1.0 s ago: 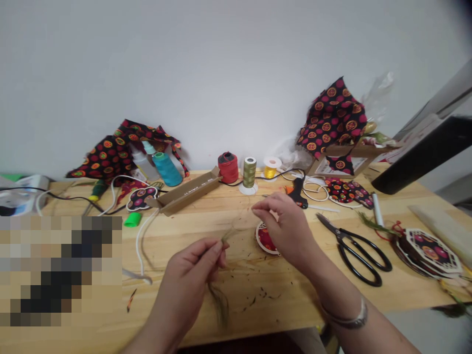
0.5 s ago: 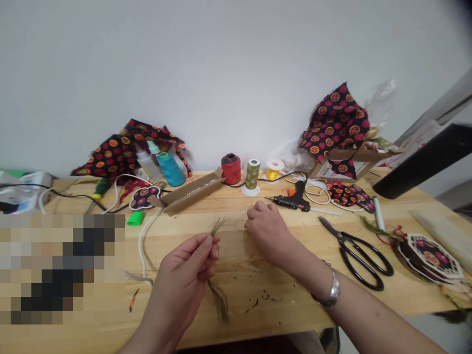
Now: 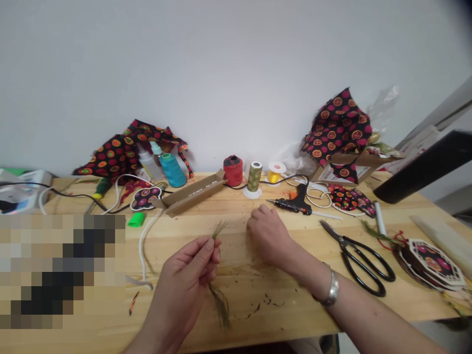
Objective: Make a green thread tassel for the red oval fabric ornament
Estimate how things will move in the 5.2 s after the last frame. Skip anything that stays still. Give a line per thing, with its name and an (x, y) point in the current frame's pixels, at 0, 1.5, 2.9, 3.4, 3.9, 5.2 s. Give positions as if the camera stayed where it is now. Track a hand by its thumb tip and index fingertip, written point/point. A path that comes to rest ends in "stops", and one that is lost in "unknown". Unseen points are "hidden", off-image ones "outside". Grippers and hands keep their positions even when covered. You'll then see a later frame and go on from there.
green thread bundle: (212, 277) (196, 268) (236, 269) (235, 269) (235, 268) (240, 272)
left hand: (218, 242)/(219, 244) (204, 235)/(209, 237) (244, 246)/(245, 256) (240, 250)/(242, 252) (240, 250)/(242, 257) (246, 254)/(250, 259)
right hand: (252, 230)/(248, 236) (350, 116)/(337, 125) (267, 223)/(261, 230) (254, 240)/(254, 242) (251, 239)/(250, 243) (246, 257)/(243, 258)

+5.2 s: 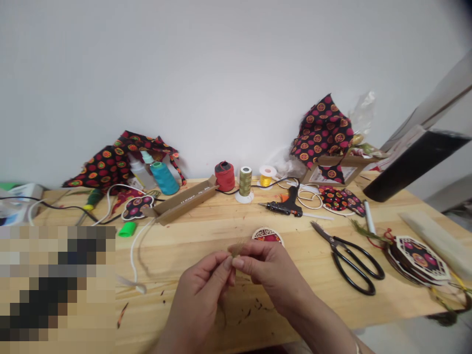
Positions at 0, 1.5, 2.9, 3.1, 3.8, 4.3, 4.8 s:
green thread bundle: (226, 277) (220, 266) (224, 241) (224, 242) (231, 273) (233, 266) (231, 266)
left hand: (234, 259)/(238, 264) (223, 246)/(227, 244) (202, 233)/(202, 232) (202, 236)/(202, 234) (223, 263)/(228, 241) (234, 275)/(248, 257) (225, 274)/(239, 273)
right hand: (232, 262)/(229, 263) (235, 236)/(225, 226) (254, 244)/(250, 255) (255, 242)/(253, 257) (243, 262)/(244, 282) (242, 268)/(238, 285) (245, 259)/(245, 274)

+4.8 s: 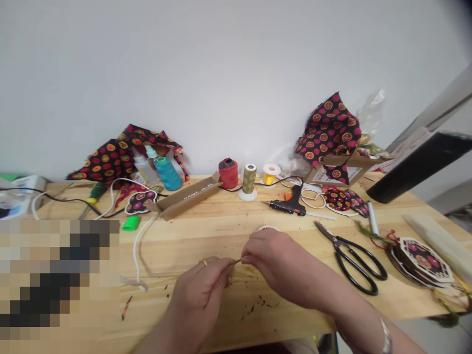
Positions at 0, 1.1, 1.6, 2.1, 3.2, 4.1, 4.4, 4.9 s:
green thread bundle: (235, 263) (218, 278) (218, 277) (219, 283) (211, 275) (218, 280) stops
black scissors: (347, 252) (345, 250) (317, 264) (265, 288) (258, 317) (346, 250) stops
left hand: (230, 270)/(244, 270) (224, 251)/(226, 254) (223, 249)/(224, 253) (228, 256)/(234, 261) (214, 249)/(213, 249) (219, 252)/(221, 252) stops
right hand: (250, 256)/(250, 270) (358, 261)/(352, 250) unknown

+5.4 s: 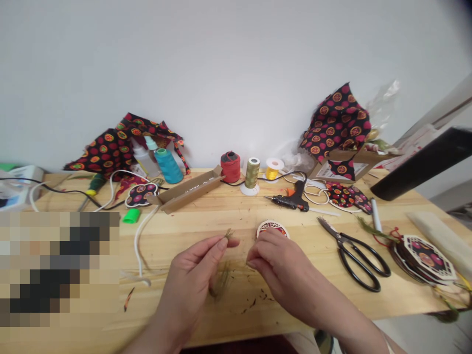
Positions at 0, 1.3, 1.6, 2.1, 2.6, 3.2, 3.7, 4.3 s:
green thread bundle: (221, 272) (228, 269) (230, 270) (234, 260) (235, 262) (233, 267) (236, 264) (238, 262)
left hand: (227, 240)/(233, 240) (236, 235)/(241, 238) (241, 238)/(243, 250) (244, 242)/(248, 252) (246, 244)/(251, 259) (243, 242)/(248, 246) (246, 244)/(253, 251) (245, 245)/(250, 257)
right hand: (254, 256)/(252, 269) (246, 264)/(242, 250) (252, 251)/(248, 262) (254, 244)/(252, 255) (256, 241)/(253, 251) (262, 228)/(255, 235) (245, 246)/(240, 242) (246, 240)/(250, 246)

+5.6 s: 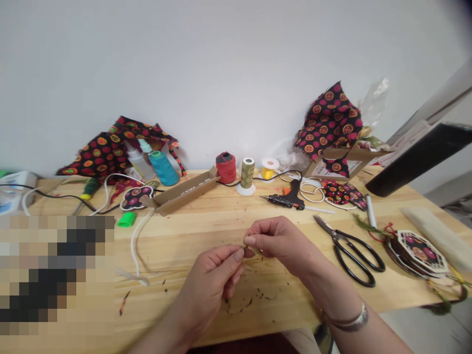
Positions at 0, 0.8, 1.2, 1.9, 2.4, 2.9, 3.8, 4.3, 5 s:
left hand: (246, 249)/(254, 259) (247, 248)/(253, 258) (245, 247)/(251, 256) (240, 243)/(251, 252) (246, 252)/(248, 256) (243, 245)/(253, 253) (242, 244)/(248, 250) (244, 247)/(248, 266) (247, 250)/(253, 268)
right hand: (243, 241)/(249, 249) (242, 238)/(250, 245) (244, 238)/(251, 245) (245, 237)/(252, 245) (245, 237)/(253, 244) (244, 237)/(251, 244) (252, 231)/(256, 232) (244, 248)/(241, 248) (243, 246)/(246, 251)

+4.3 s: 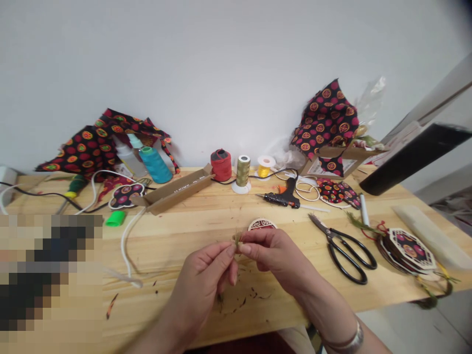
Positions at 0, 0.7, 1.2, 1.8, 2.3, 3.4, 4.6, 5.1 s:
green thread bundle: (232, 258) (233, 257) (235, 254) (246, 232) (246, 225) (213, 223) hidden hidden
left hand: (237, 247)/(241, 267) (241, 250)/(247, 268) (237, 246)/(249, 248) (234, 241)/(244, 235) (234, 223)/(238, 209) (216, 217)/(217, 211) unknown
right hand: (237, 249)/(235, 248) (236, 246)/(240, 251) (241, 234)/(251, 247) (254, 201)/(270, 216) (237, 208)/(255, 222) (219, 236)/(213, 246) (234, 137)/(233, 141) (285, 21)/(280, 37)

